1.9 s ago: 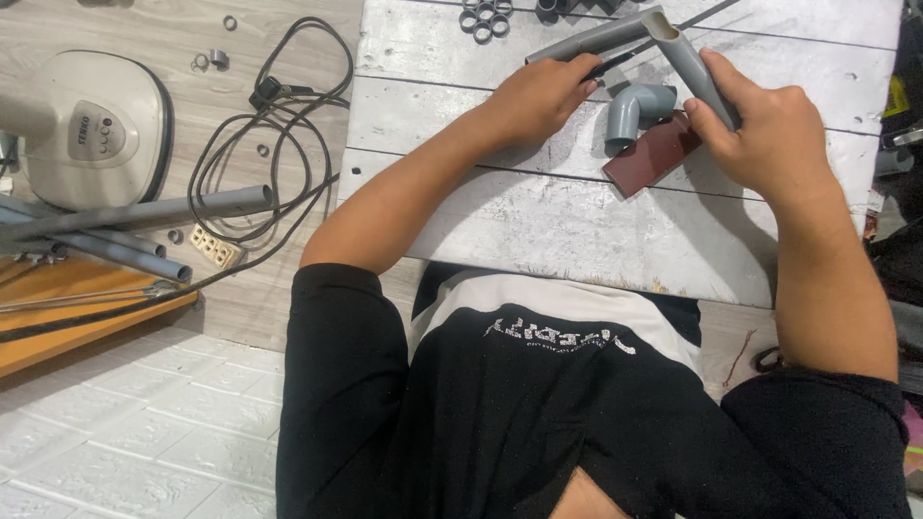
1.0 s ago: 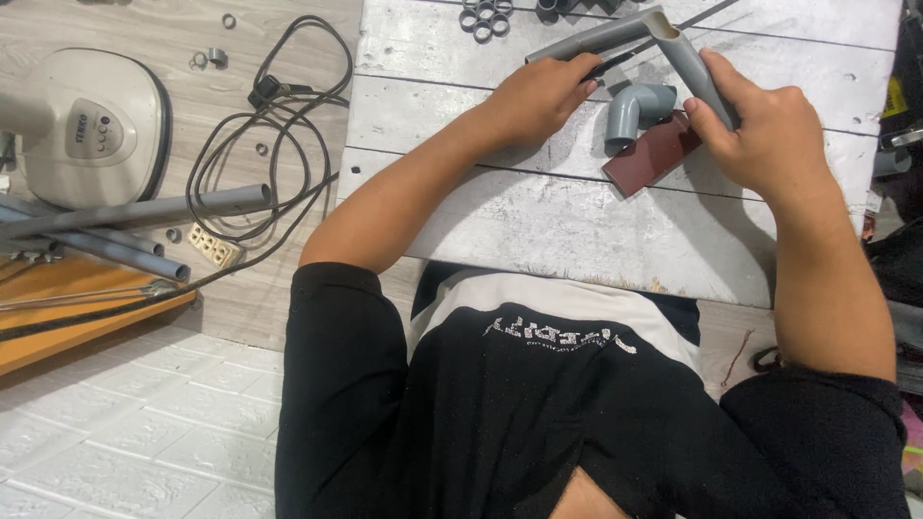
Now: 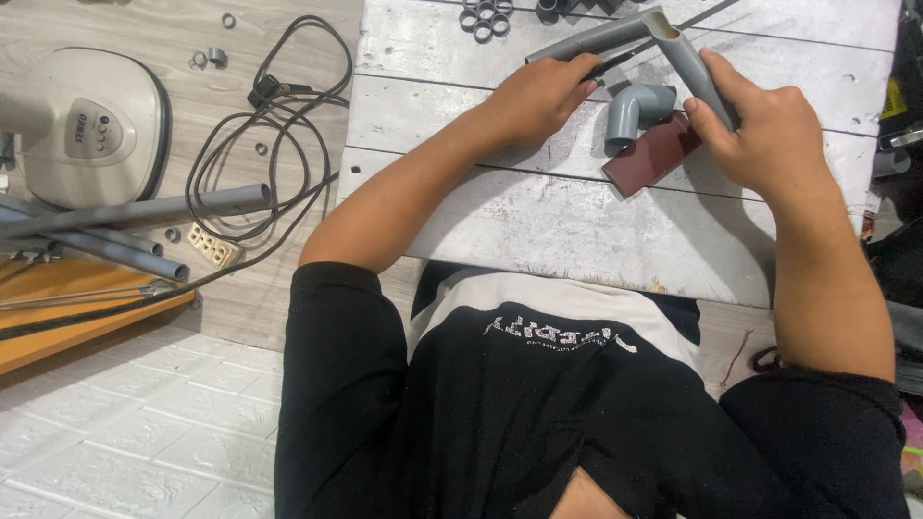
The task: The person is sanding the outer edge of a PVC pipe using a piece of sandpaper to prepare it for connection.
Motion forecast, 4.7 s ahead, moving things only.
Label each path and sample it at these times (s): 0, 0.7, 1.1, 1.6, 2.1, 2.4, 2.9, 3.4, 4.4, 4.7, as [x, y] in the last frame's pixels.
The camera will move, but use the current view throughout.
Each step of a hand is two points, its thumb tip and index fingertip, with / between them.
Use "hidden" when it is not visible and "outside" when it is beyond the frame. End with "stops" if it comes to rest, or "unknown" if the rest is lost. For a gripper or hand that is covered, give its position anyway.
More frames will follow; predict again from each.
short gray PVC pipe with notched end: [695, 75] [697, 71] [736, 52] [731, 56] [716, 58] [754, 42] [747, 47] [741, 51] [726, 60] [745, 51]
right hand: [694, 103]/[709, 48] [702, 93]/[714, 50] [742, 68]/[761, 23] [728, 83]/[748, 26] [721, 85]/[737, 26] [756, 65]/[776, 13] [747, 70]/[764, 17] [737, 76]/[758, 22] [721, 85]/[756, 61] [742, 75]/[777, 52]

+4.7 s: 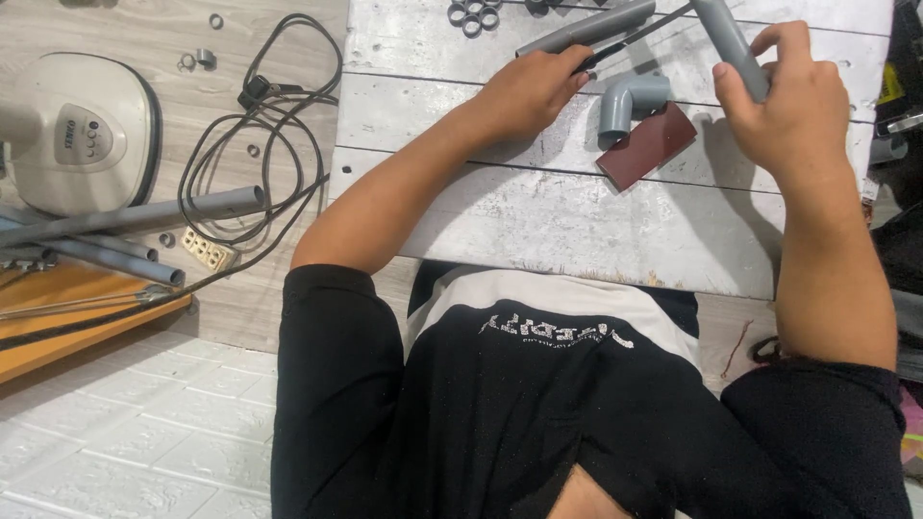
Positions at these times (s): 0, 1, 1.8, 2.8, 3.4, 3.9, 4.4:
short gray PVC pipe with notched end: [731, 43] [703, 56] [717, 46] [703, 49] [696, 53] [693, 55] [715, 49]
right hand: [729, 68]/[763, 43] [703, 83]/[731, 59] [719, 65]/[740, 51] [708, 75]/[723, 60] [703, 84]/[724, 64] [699, 86]/[720, 65] [714, 76]/[737, 61]

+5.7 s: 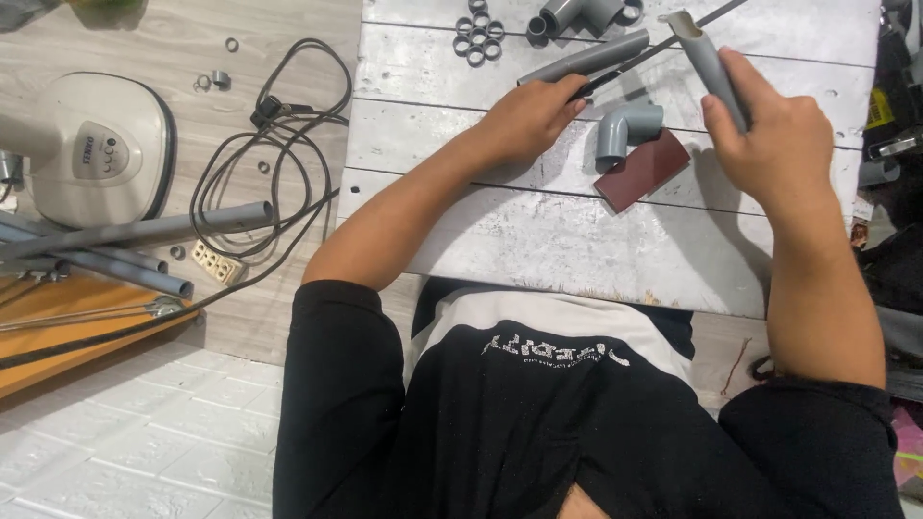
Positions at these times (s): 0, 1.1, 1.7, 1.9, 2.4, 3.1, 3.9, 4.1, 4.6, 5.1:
short gray PVC pipe with notched end: [711, 74] [709, 66] [655, 96] [713, 71] [646, 104] [690, 78] [683, 80] [706, 76] [684, 88] [656, 92]
long knife with black handle: [658, 49] [656, 51] [627, 53] [630, 51] [630, 51] [629, 51] [630, 52] [634, 51] [624, 52] [631, 53]
right hand: [715, 98]/[729, 49] [711, 92]/[731, 43] [663, 123]/[671, 78] [708, 91]/[724, 44] [653, 132]/[657, 86] [690, 107]/[700, 57] [688, 108]/[699, 62] [705, 98]/[721, 51] [682, 110]/[697, 55] [663, 123]/[675, 72]

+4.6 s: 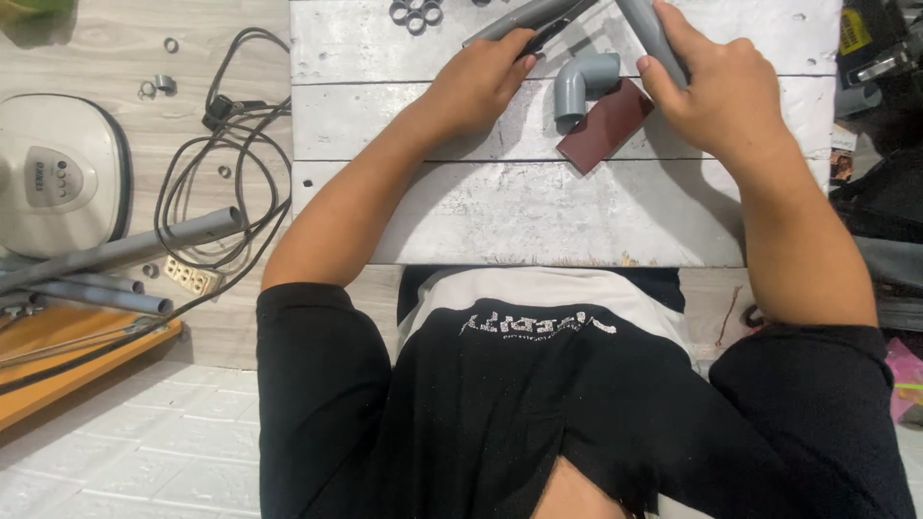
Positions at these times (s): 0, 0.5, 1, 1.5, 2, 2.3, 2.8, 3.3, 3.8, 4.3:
short gray PVC pipe with notched end: [650, 37] [622, 46] [649, 34] [645, 29] [648, 29] [648, 31] stops
long knife with black handle: [583, 6] [591, 6] [592, 7] [590, 5] outside stops
right hand: [650, 62]/[661, 0] [632, 79]/[640, 22] [648, 67]/[660, 2] [651, 65]/[659, 1] [655, 66]/[662, 4] [659, 63]/[663, 0] [655, 70]/[650, 18] [650, 66]/[651, 9] [653, 66]/[651, 7] [653, 65]/outside

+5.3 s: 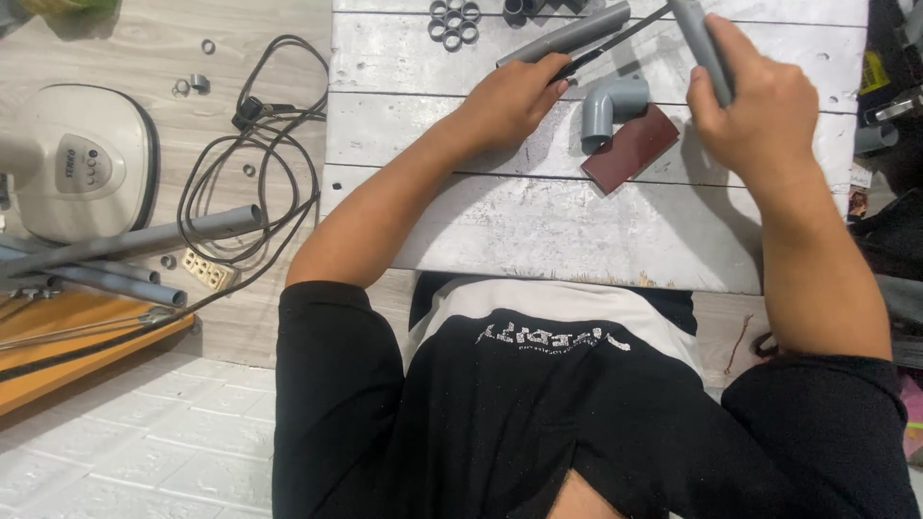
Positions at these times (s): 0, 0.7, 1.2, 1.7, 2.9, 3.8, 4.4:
short gray PVC pipe with notched end: [699, 43] [697, 52] [694, 53] [689, 56] [690, 53] [672, 63] [644, 72]
right hand: [706, 69]/[715, 13] [699, 80]/[707, 24] [695, 80]/[705, 22] [689, 85]/[701, 26] [709, 74]/[709, 34] [682, 90]/[687, 42] [660, 101]/[660, 55]

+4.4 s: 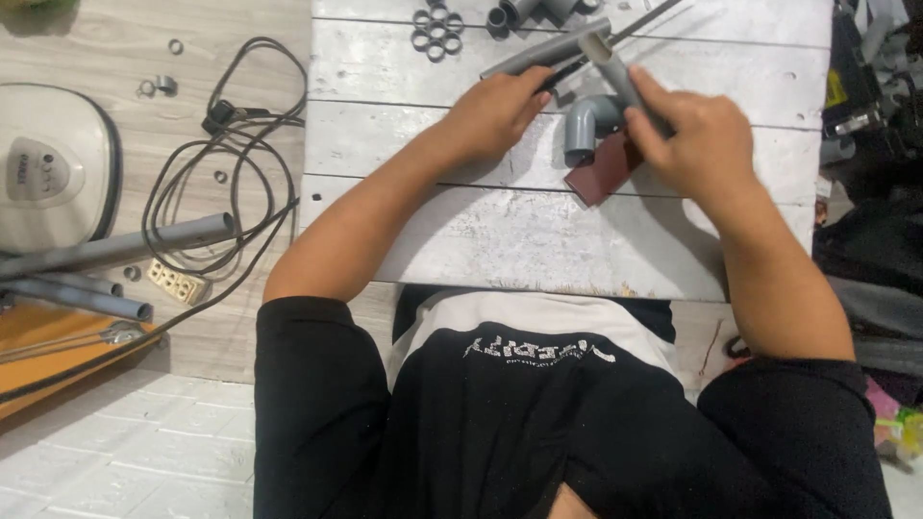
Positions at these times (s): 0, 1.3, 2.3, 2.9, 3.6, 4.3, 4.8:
short gray PVC pipe with notched end: [623, 84] [698, 74] [692, 72] [596, 88] [603, 91] [692, 45] [747, 67]
long knife with black handle: [601, 48] [604, 53] [597, 50] [590, 49] [595, 39] [596, 30] [556, 37]
left hand: [543, 95]/[551, 82] [545, 90]/[551, 74] [541, 91]/[546, 71] [534, 92]/[540, 80] [535, 87]/[535, 82] [545, 79]/[544, 86] [547, 77]/[537, 109]
right hand: [639, 112]/[638, 67] [679, 74]/[694, 57] [678, 78]/[691, 63] [610, 116]/[609, 74] [619, 120]/[619, 75] [682, 63]/[702, 11] [779, 42]/[732, 57]

